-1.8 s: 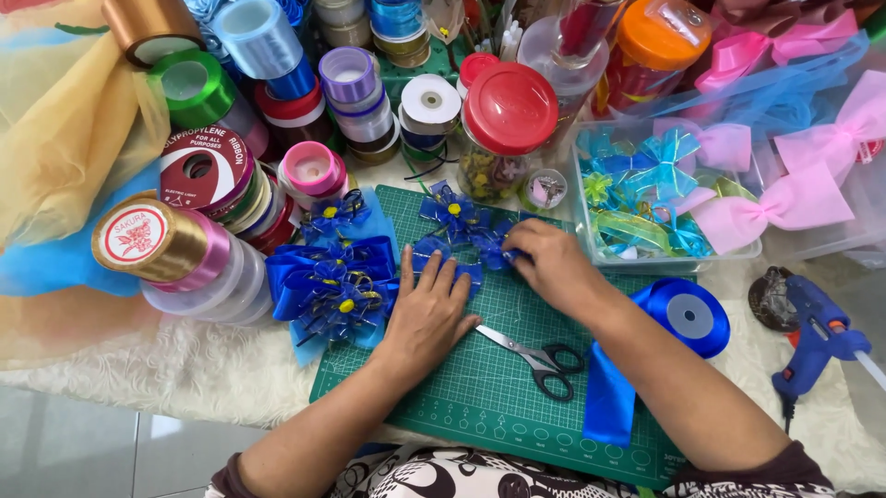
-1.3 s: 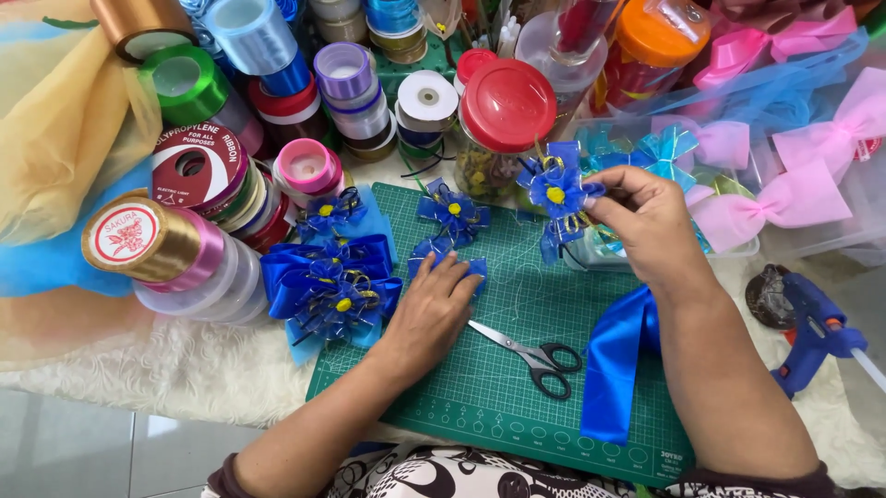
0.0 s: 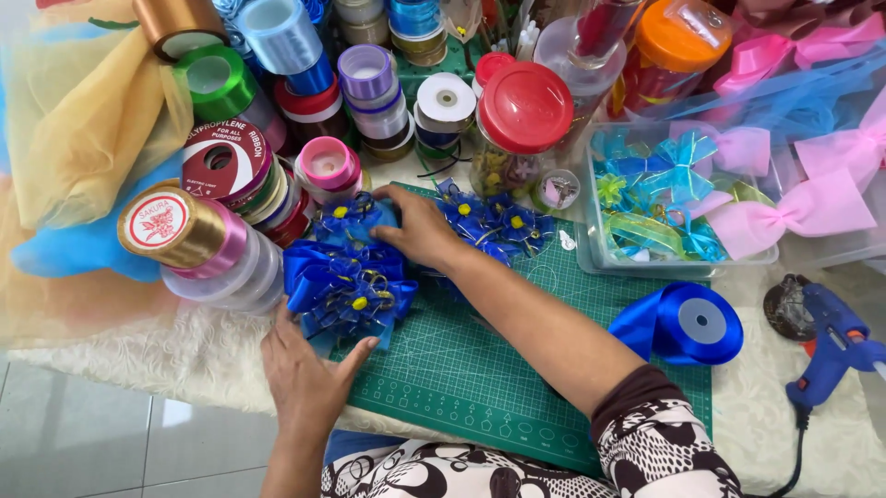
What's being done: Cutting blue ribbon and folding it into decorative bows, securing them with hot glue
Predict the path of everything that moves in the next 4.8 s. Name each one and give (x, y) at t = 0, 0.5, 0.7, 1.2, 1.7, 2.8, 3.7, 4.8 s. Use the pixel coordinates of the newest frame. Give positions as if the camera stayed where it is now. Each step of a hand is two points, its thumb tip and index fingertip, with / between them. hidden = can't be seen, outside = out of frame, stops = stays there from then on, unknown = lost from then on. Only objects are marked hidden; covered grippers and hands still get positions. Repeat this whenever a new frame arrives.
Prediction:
stack of blue satin and tulle bows: (347, 277) (354, 283) (347, 288) (337, 291) (350, 259) (751, 155) (742, 172) (760, 131)
length of wide blue satin ribbon: (637, 326) (637, 326) (637, 326) (637, 326) (637, 326) (637, 326) (637, 326) (647, 363)
left hand: (373, 339)/(280, 300) (374, 325)/(291, 286) (365, 321)/(286, 288) (351, 323)/(298, 287) (383, 293)/(300, 245) (726, 210)/(677, 109) (733, 220)/(737, 125) (638, 330)/(621, 378)
right hand: (371, 233)/(372, 196) (402, 256)/(371, 222) (399, 266)/(366, 242) (357, 311)/(350, 245) (386, 288)/(381, 212) (781, 124)/(814, 69) (774, 231)/(783, 193) (676, 370)/(677, 343)

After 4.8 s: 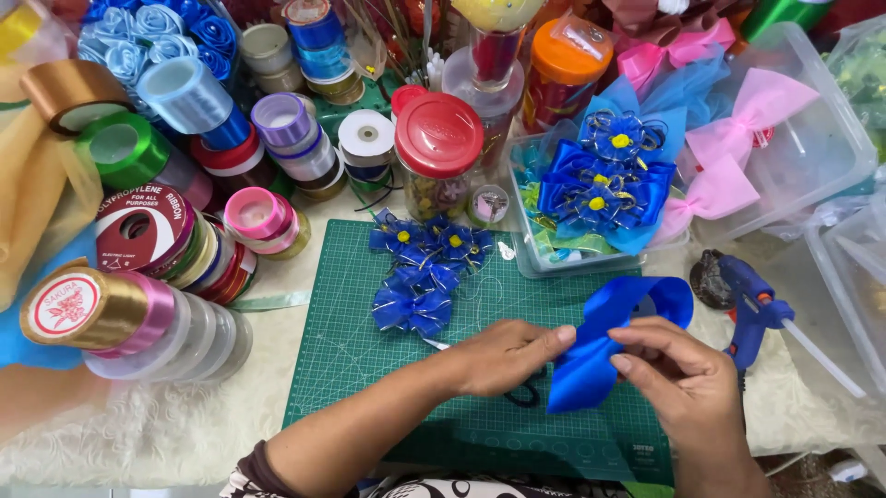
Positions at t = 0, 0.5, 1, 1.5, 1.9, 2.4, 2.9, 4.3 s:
length of wide blue satin ribbon: (588, 360) (478, 260) (377, 199) (319, 138) (382, 163) (437, 151) (478, 168) (454, 192)
left hand: (571, 331)/(571, 377) (478, 234)/(527, 227) (367, 204)/(422, 167) (287, 199)/(300, 118) (373, 187)/(370, 123) (463, 205)/(482, 153) (479, 233)/(477, 149) (458, 196)/(466, 135)
right hand: (617, 360)/(614, 335) (586, 295)/(601, 261) (508, 224)/(505, 182) (603, 246)/(585, 216) (545, 275)/(524, 220) (542, 233)/(535, 228) (523, 219)/(522, 170) (573, 233)/(564, 197)

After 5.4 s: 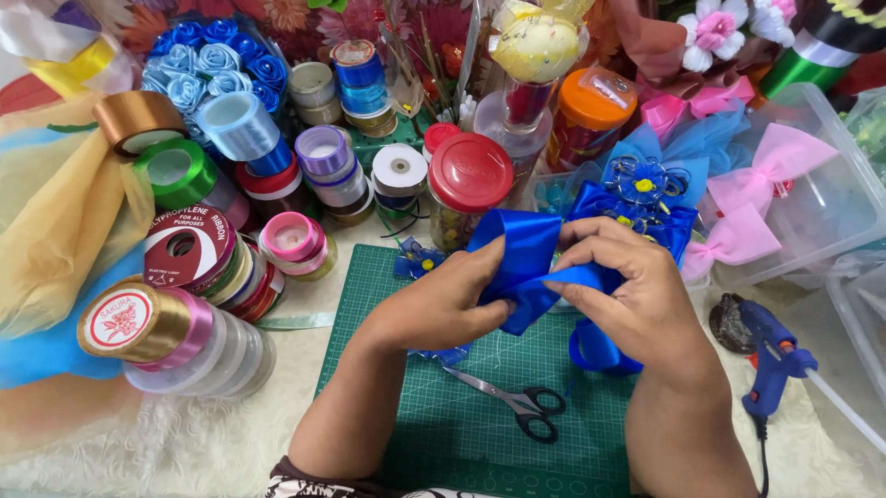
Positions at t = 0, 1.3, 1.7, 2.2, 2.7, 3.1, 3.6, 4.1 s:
length of wide blue satin ribbon: (526, 266) (522, 295) (514, 292) (552, 232) (545, 243) (581, 245) (572, 247) (558, 245)
left hand: (509, 305)/(529, 273) (517, 299)/(535, 227) (516, 297)/(518, 207) (543, 248)/(533, 235) (530, 254)/(531, 224) (525, 221)/(528, 201) (554, 261)/(556, 248) (548, 246)/(552, 225)
right hand: (553, 282)/(554, 272) (535, 324)/(542, 240) (532, 301)/(537, 284) (567, 239)/(574, 236) (568, 239)/(567, 235) (616, 229)/(611, 223) (600, 220)/(599, 229) (586, 224)/(587, 227)

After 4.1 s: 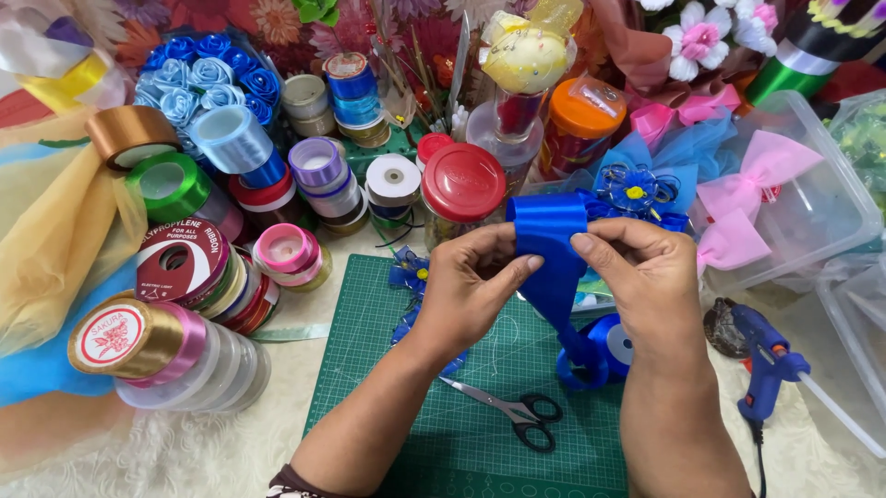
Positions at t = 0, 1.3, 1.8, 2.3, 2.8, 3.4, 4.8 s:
length of wide blue satin ribbon: (550, 253) (560, 251) (546, 237) (537, 235) (530, 232) (534, 233) (516, 218)
left hand: (540, 254)/(543, 234) (539, 243)/(545, 226) (502, 210)/(540, 214) (535, 236)/(536, 209) (515, 227)/(523, 211) (533, 238)/(533, 209) (486, 211)/(490, 185)
right hand: (577, 232)/(578, 235) (584, 242)/(586, 237) (568, 229)/(569, 235) (558, 234)/(557, 237) (551, 233)/(555, 238) (553, 228)/(556, 248) (601, 240)/(617, 224)

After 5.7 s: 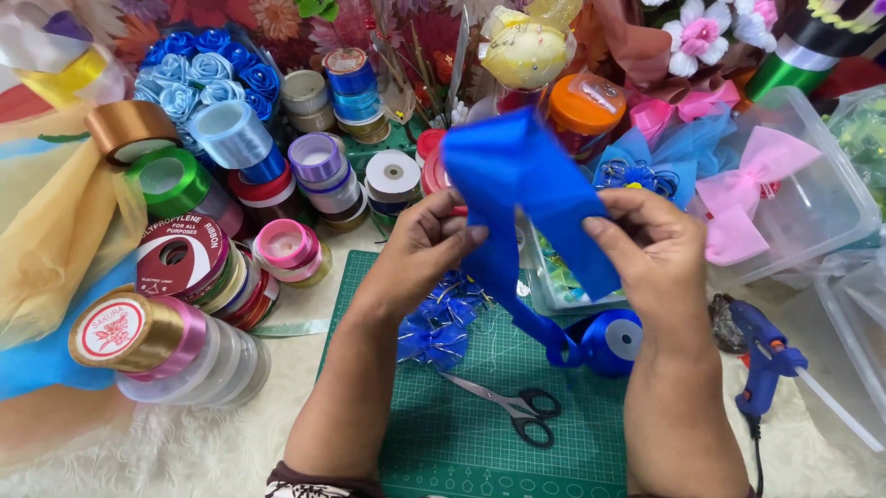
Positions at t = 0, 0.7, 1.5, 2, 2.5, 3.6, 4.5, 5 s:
blue satin ribbon spool: (616, 342) (616, 342) (615, 342) (677, 374) (658, 369) (633, 351) stops
length of wide blue satin ribbon: (519, 187) (447, 307) (481, 415) (563, 382) (385, 447) (611, 362) (625, 341) (623, 363)
left hand: (485, 232)/(493, 205) (421, 248)/(434, 253) (559, 332)/(559, 314) (555, 402)/(574, 413) outside/(300, 415) (734, 286)/(784, 258) (740, 405)/(823, 365) (759, 490)/(825, 423)
right hand: (588, 220)/(597, 198) (640, 344)/(604, 311) (587, 362)/(633, 307) (623, 386)/(698, 346) (645, 402)/(657, 327) (588, 398)/(667, 356) (605, 394)/(612, 384) (582, 349)/(610, 373)

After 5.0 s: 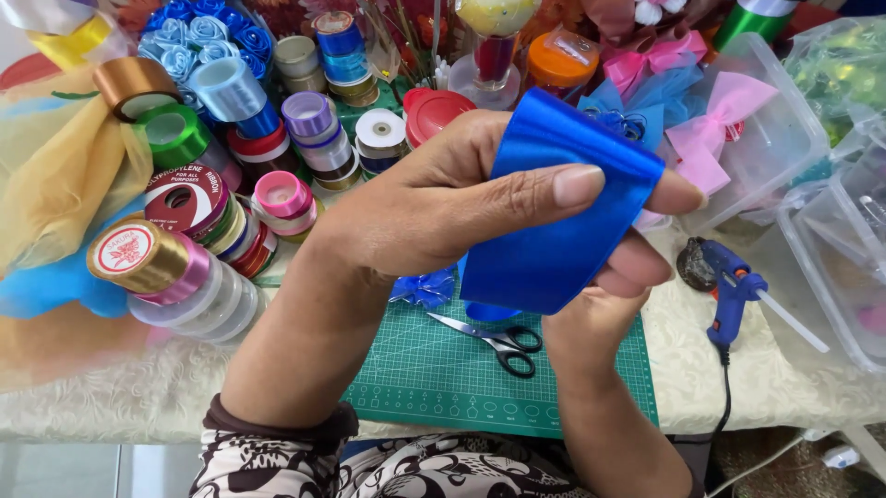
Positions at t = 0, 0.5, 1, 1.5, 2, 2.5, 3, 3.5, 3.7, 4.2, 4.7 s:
length of wide blue satin ribbon: (554, 214) (554, 203) (508, 320) (507, 321) (520, 276) (529, 220) (526, 237) (510, 233) (482, 207) (423, 178) (502, 148)
left hand: (592, 187)/(675, 189) (537, 149)/(503, 182) (517, 258)/(484, 191) (492, 273)/(493, 243) (502, 238)/(507, 219) (505, 201)/(505, 192) (516, 215)/(510, 210) (496, 176)/(492, 185) (453, 138)/(455, 144) (399, 111)/(407, 118) (470, 145)/(476, 149)
right hand: (537, 240)/(562, 260) (514, 238)/(536, 260) (523, 256)/(521, 260) (499, 290)/(531, 245) (527, 231)/(530, 213) (545, 177)/(545, 175) (546, 200)/(555, 205) (522, 186)/(521, 171) (522, 158)/(524, 149) (417, 261)/(421, 252) (516, 160)/(536, 157)

